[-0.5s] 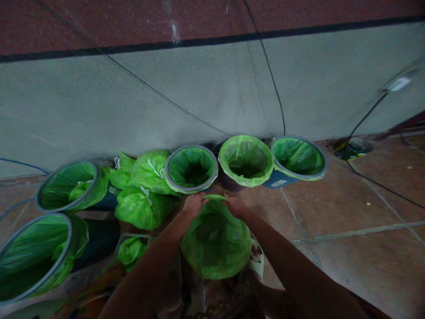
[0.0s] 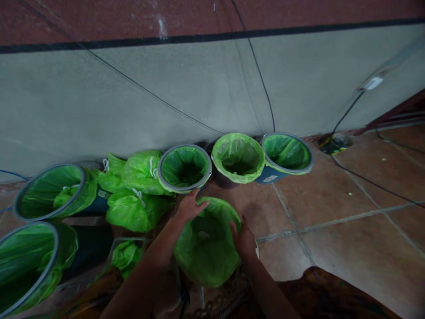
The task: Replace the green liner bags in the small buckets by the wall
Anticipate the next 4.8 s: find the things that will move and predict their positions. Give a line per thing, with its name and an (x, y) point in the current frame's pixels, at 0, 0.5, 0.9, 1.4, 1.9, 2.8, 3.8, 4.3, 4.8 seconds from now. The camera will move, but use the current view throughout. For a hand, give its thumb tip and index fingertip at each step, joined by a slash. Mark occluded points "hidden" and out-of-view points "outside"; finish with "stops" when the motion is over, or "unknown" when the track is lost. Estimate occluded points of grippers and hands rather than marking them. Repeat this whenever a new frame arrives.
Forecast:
green liner bag: (208, 241) (210, 241) (209, 232) (212, 234) (212, 234) (212, 238) (209, 238) (213, 234) (215, 235)
left hand: (207, 202)/(199, 189) (207, 200)/(207, 199) (208, 206)/(204, 189) (213, 194)/(213, 193) (208, 204)/(208, 189) (208, 203)/(212, 194) (205, 205)/(206, 197) (200, 197)/(200, 190) (198, 205)/(198, 201)
right hand: (234, 222)/(244, 216) (220, 203)/(220, 198) (236, 213)/(234, 210) (226, 197)/(226, 193) (232, 210)/(230, 206) (223, 205)/(221, 201) (221, 204)/(220, 201) (234, 204)/(234, 197) (210, 199)/(207, 195)

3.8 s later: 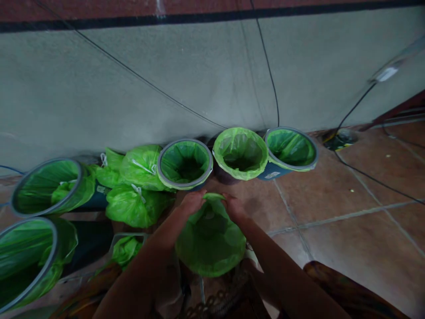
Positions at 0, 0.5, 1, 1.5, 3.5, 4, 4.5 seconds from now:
light gray bucket: (211, 238) (214, 235) (216, 237) (215, 239) (326, 213) stops
green liner bag: (211, 235) (214, 231) (216, 232) (214, 234) (331, 210) (334, 209) (337, 208)
left hand: (206, 201)/(207, 194) (201, 194)/(200, 186) (199, 202)/(198, 197) (197, 208)/(196, 195) (290, 204)/(290, 204) (295, 201)/(286, 197) (248, 208)/(243, 204)
right hand: (222, 200)/(221, 198) (236, 201)/(235, 194) (211, 196)/(208, 192) (218, 202)/(215, 189) (352, 218)/(340, 209) unknown

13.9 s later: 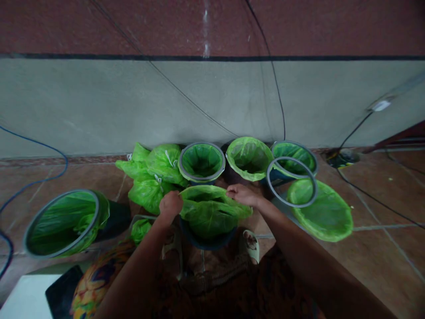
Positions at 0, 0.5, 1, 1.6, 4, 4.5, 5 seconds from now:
green bag with white drawstring: (211, 211) (212, 218) (222, 217) (225, 216) (217, 222) (218, 219) (222, 216)
left hand: (179, 196)/(180, 201) (186, 192)/(186, 197) (216, 213)/(216, 203) (222, 220)/(217, 224) (180, 239)/(179, 248) (189, 241)/(183, 241) (215, 223)/(215, 213)
right hand: (227, 195)/(227, 199) (225, 204)/(230, 209) (224, 202)/(228, 189) (231, 196)/(230, 198) (258, 192)/(256, 195) unknown

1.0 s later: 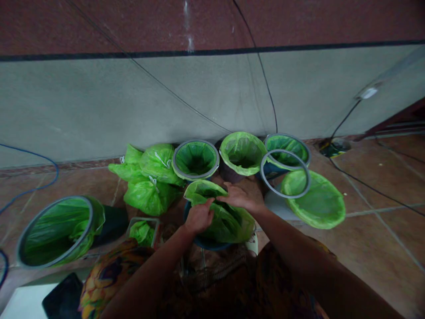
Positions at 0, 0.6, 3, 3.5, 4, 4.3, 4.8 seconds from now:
left hand: (212, 211)/(212, 200) (219, 217)/(214, 221) (177, 239)/(176, 248) (186, 240)/(180, 240) (211, 220)/(212, 210) (209, 215)/(210, 212) (202, 202)/(202, 205)
right hand: (219, 198)/(223, 185) (226, 192)/(225, 194) (253, 187)/(251, 189) unknown

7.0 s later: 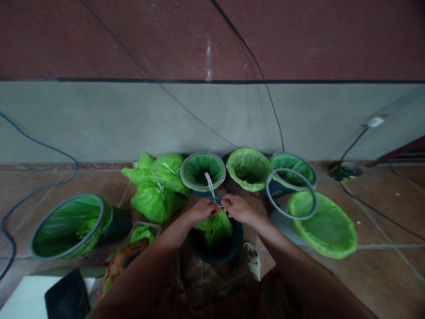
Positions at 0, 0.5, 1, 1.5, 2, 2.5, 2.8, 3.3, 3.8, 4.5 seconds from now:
left hand: (220, 207)/(221, 213) (216, 213)/(222, 214) (221, 209)/(220, 212) (208, 207)/(209, 211) (218, 202)/(216, 207) (221, 206)/(218, 210) (218, 201)/(218, 206) (216, 199)/(217, 205) (210, 201)/(212, 205) (215, 213)/(217, 213)
right hand: (221, 201)/(222, 205) (224, 207)/(221, 211) (220, 212)/(217, 210) (234, 207)/(231, 209) (219, 201)/(225, 212) (225, 189)/(220, 196) (215, 212)/(213, 202) (212, 209)/(212, 199) (216, 209)/(209, 209) (215, 208)/(217, 210)

